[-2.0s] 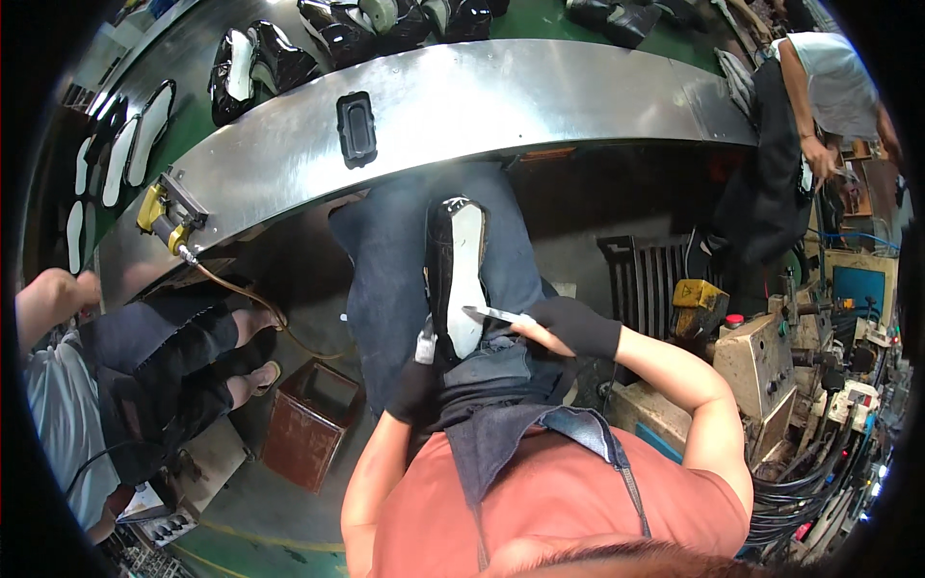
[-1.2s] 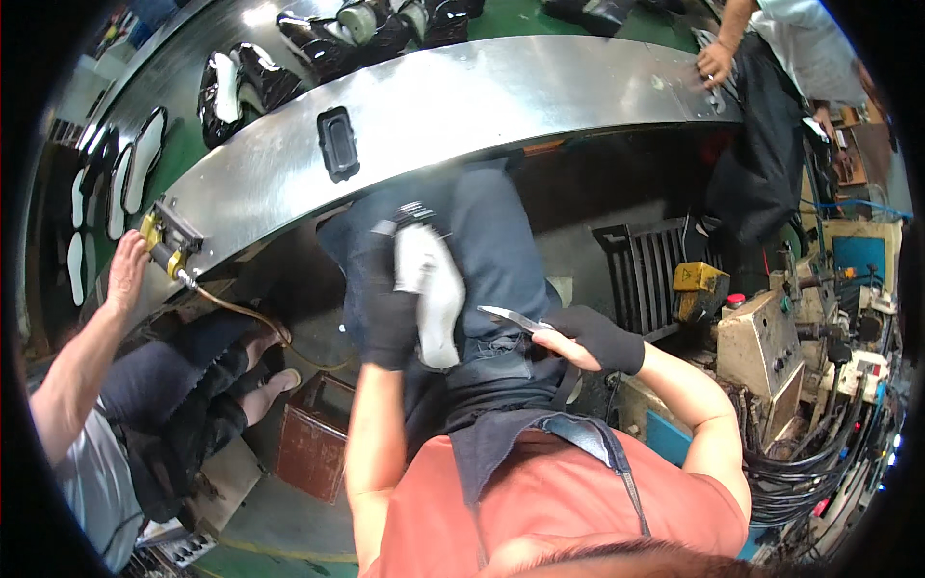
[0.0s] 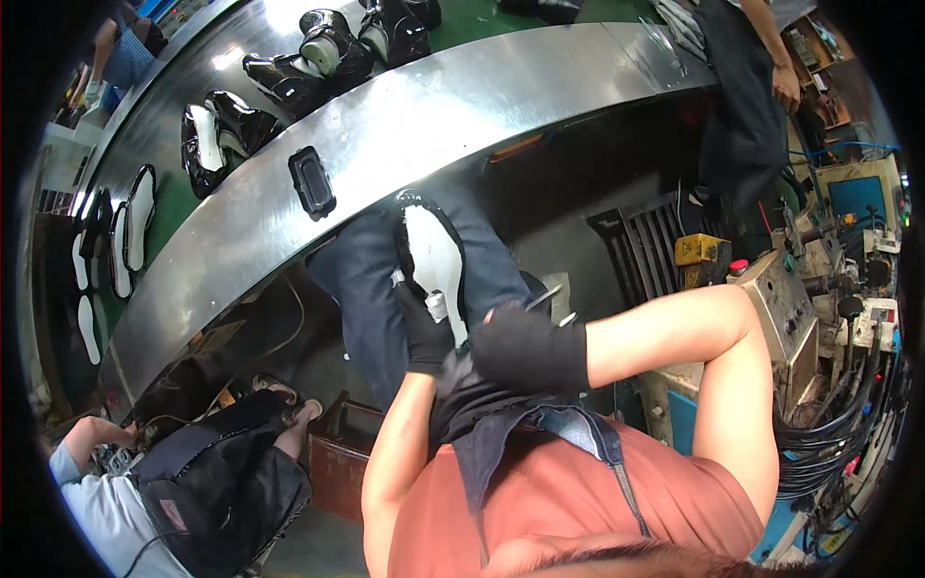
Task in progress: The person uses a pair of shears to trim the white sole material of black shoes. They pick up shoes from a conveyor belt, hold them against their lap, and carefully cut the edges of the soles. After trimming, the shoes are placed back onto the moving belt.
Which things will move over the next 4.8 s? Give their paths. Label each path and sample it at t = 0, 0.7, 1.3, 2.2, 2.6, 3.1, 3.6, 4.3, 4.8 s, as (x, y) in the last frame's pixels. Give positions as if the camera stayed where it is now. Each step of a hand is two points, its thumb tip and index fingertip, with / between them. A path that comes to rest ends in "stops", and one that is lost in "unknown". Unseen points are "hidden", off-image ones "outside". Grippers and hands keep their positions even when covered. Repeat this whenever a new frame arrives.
black shoe with white sole: (432, 267) (445, 265) (446, 269) (459, 268) (461, 271) (462, 279) (453, 280) (398, 297) (195, 144)
metal plier-like shears: (465, 368) (444, 366) (462, 337) (487, 289) (448, 379) (462, 347) (494, 278) (540, 270) (488, 241)
left hand: (441, 292)/(401, 271) (426, 287)/(436, 274) (463, 291)/(439, 260) (440, 275)/(426, 257) (468, 293)/(431, 259) (479, 313)/(433, 266) (478, 312)/(424, 264) (426, 318)/(364, 273) (233, 71)/(222, 55)
right hand: (491, 366)/(505, 342) (467, 371)/(485, 335) (479, 347)/(496, 321) (502, 301)/(509, 287) (474, 383)/(492, 348) (484, 350)/(505, 322) (507, 295)/(533, 300) (548, 271)/(531, 298) (491, 236)/(490, 273)

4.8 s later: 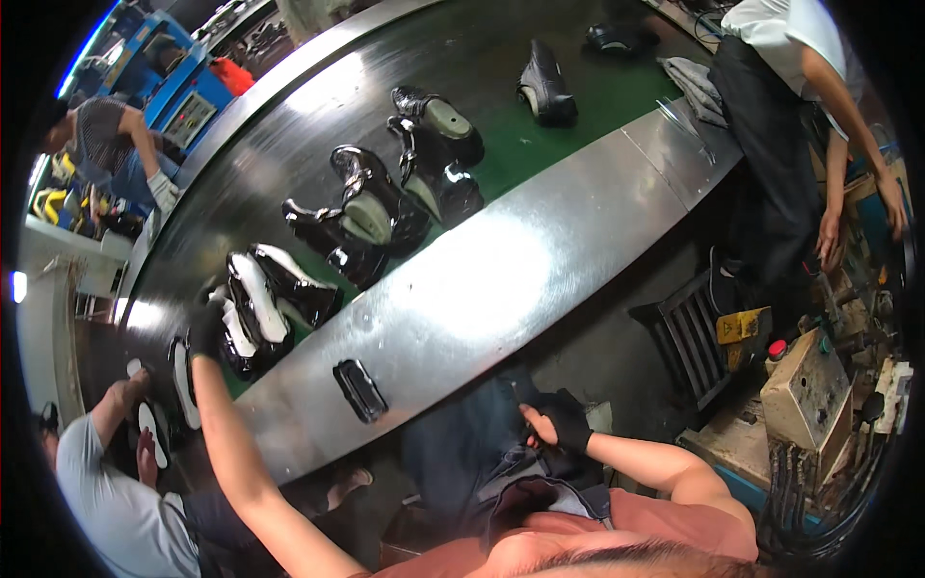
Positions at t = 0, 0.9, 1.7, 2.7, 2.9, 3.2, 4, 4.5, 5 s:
black shoe with white sole: (434, 173) (425, 164) (403, 209) (465, 469) (466, 484) (495, 523) (499, 525) (490, 454) (503, 454)
metal plier-like shears: (520, 405) (522, 407) (536, 407) (479, 467) (481, 471) hidden hidden (515, 447) (528, 465)
left hand: (242, 282)/(225, 258) (463, 180)/(413, 165) (418, 290)/(398, 263) (398, 459)/(455, 429) (406, 476)/(456, 443) (457, 494)/(460, 476) (455, 510)/(468, 480) (486, 479)/(462, 462) (463, 448)/(480, 423)
right hand: (522, 404)/(526, 430) (525, 407)/(528, 432) (540, 415)/(541, 434) (490, 469)/(474, 491) (490, 489)/(497, 497) (530, 530)/(521, 518) (520, 536)/(514, 519) (521, 454)/(523, 461) (535, 465)/(556, 473)

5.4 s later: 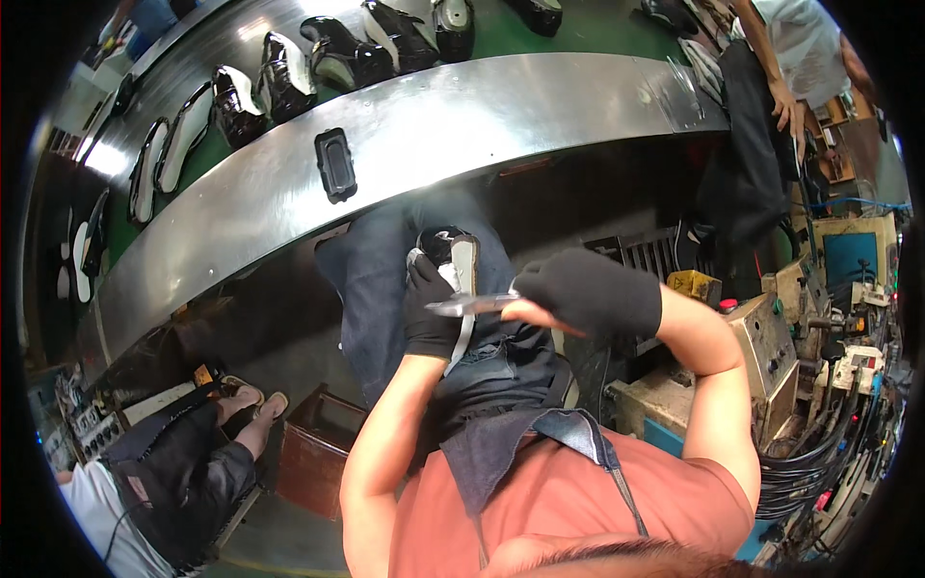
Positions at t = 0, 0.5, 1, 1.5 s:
metal plier-like shears: (480, 303) (499, 329) (501, 342) (484, 360)
left hand: (453, 272)/(416, 248) (429, 349)/(452, 337) (458, 331)/(445, 320) (455, 344)/(443, 325)
right hand: (511, 318)/(543, 303) (511, 340)/(518, 348) (521, 348)/(537, 345) (506, 371)/(513, 360)

